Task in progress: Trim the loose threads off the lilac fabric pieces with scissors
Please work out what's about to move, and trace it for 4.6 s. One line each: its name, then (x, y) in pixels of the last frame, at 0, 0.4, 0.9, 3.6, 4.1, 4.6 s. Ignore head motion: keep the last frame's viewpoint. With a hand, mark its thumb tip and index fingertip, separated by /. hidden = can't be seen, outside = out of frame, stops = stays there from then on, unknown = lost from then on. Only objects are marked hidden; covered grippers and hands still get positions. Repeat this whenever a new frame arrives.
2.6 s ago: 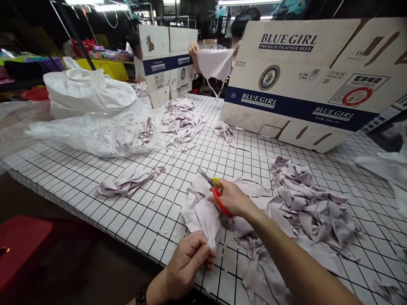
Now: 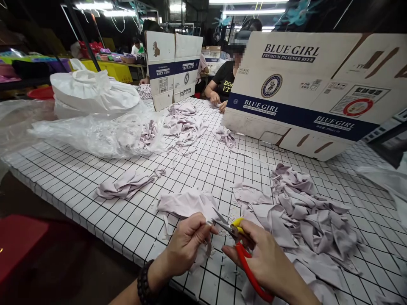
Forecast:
red and yellow handled scissors: (238, 240) (235, 241) (233, 242) hidden (246, 205) (209, 196)
lilac fabric piece with straps: (189, 205) (190, 204) (190, 206) (181, 124) stops
lilac fabric piece with straps: (225, 136) (225, 136) (225, 136) (222, 145) (207, 169) (203, 170)
left hand: (209, 224)/(215, 237) (214, 228)/(213, 243) (212, 228)/(212, 242) (208, 141)/(214, 142) (218, 208)/(217, 194) (216, 232)/(200, 219)

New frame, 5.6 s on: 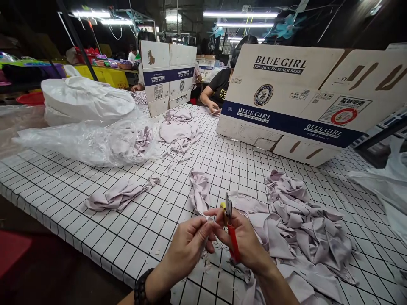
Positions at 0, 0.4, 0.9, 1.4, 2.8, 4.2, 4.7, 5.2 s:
red and yellow handled scissors: (230, 225) (226, 218) (242, 238) (232, 242) (243, 233) (271, 150) (296, 220) (272, 277)
lilac fabric piece with straps: (199, 191) (202, 188) (201, 191) (202, 194) (200, 194) (190, 192) (189, 201) (187, 202)
left hand: (214, 223)/(218, 233) (209, 218)/(212, 229) (210, 217)/(214, 229) (209, 222)/(213, 236) (211, 220)/(210, 235) (159, 187)/(160, 198) (204, 237)/(207, 249) (214, 231)/(217, 232)
right hand: (213, 224)/(219, 224) (206, 216)/(213, 216) (228, 245)/(245, 245) (222, 245)/(239, 247) (229, 233)/(242, 242) (242, 154)/(257, 155) (260, 215)/(271, 219) (243, 279)/(252, 286)

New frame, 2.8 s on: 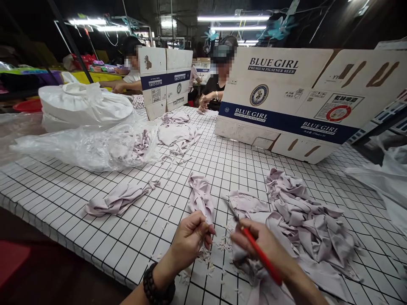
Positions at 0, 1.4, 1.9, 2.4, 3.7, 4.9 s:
red and yellow handled scissors: (245, 232) (268, 148) (296, 216) (275, 276) (231, 245) (228, 244)
lilac fabric piece with straps: (200, 195) (189, 193) (189, 202) (188, 203) (181, 205) (182, 204)
left hand: (212, 221)/(211, 236) (158, 190)/(160, 200) (205, 238)/(209, 250) (215, 231)/(219, 233) (200, 225)/(205, 236) (204, 230)/(206, 243)
right hand: (230, 233)/(244, 241) (240, 153)/(255, 154) (260, 213)/(272, 217) (246, 279)/(255, 285) (217, 254)/(236, 252) (217, 245)/(234, 248)

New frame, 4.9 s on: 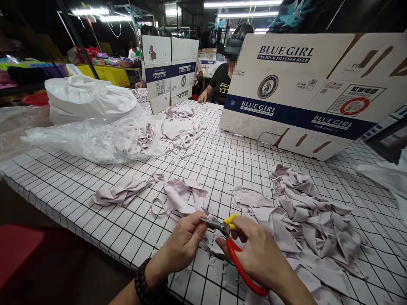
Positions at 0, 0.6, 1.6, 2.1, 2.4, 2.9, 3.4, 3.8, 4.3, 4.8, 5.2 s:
red and yellow handled scissors: (231, 236) (230, 238) (231, 239) (269, 260) (273, 245) (277, 228) (299, 242) (235, 208) (245, 204) (256, 197) (245, 211)
lilac fabric piece with straps: (186, 197) (185, 198) (186, 199) (196, 205) (192, 130) hidden hidden hidden hidden hidden hidden
lilac fabric piece with straps: (250, 198) (250, 198) (250, 198) (250, 198) (250, 198) (252, 202) (220, 205) (210, 205) (219, 207) (229, 229) (228, 228)
left hand: (207, 222)/(208, 234) (206, 222)/(208, 235) (203, 219)/(207, 233) (189, 197)/(190, 195) (195, 114)/(188, 109) (236, 194)/(238, 194) (188, 201)/(189, 197) (215, 220)/(214, 225) (214, 211)/(209, 195) (223, 189)/(220, 193) (217, 205)/(216, 198)
right hand: (219, 237)/(236, 240) (218, 241)/(240, 245) (216, 240)/(241, 244) (253, 261)/(263, 274) unknown

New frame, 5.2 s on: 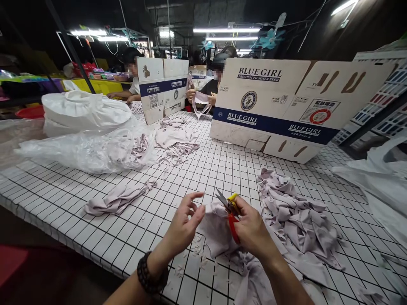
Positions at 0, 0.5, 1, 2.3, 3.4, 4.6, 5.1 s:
red and yellow handled scissors: (230, 210) (230, 199) (227, 157) (260, 242) (253, 260) (252, 266) (263, 254)
lilac fabric piece with straps: (216, 227) (225, 231) (209, 188) (227, 219) (229, 221) (229, 221) (227, 224)
left hand: (205, 206)/(205, 200) (231, 219)/(224, 221) (182, 163)/(185, 173) (226, 238)/(232, 251) (230, 245)/(233, 257) (229, 243)/(232, 259) (226, 238)/(230, 254)
right hand: (222, 216)/(226, 213) (225, 204)/(233, 205) (219, 166)/(219, 162) (233, 237)/(248, 240) (241, 267)/(257, 268) (244, 266)/(269, 281) (245, 256)/(265, 266)

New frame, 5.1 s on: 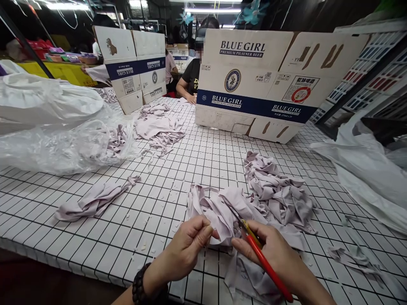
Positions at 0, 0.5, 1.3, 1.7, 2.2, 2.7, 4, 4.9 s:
red and yellow handled scissors: (249, 235) (224, 212) (236, 141) (196, 200) (202, 195) (207, 203) (218, 232) (219, 235)
lilac fabric piece with straps: (214, 212) (207, 220) (201, 176) (189, 193) (189, 193) (190, 194) (193, 195) (193, 195)
left hand: (213, 227)/(218, 241) (200, 187)/(196, 178) (178, 180)/(176, 186) (178, 194)/(182, 197) (190, 220)/(187, 221) (191, 222)/(198, 229) (194, 224)/(199, 241) (195, 224)/(193, 242)
right hand: (233, 240)/(252, 246) (224, 216)/(225, 216) (219, 149)/(231, 146) (188, 214)/(191, 201) (192, 205)/(198, 199) (192, 217)/(196, 203) (209, 247)/(223, 239) (211, 240)/(228, 241)

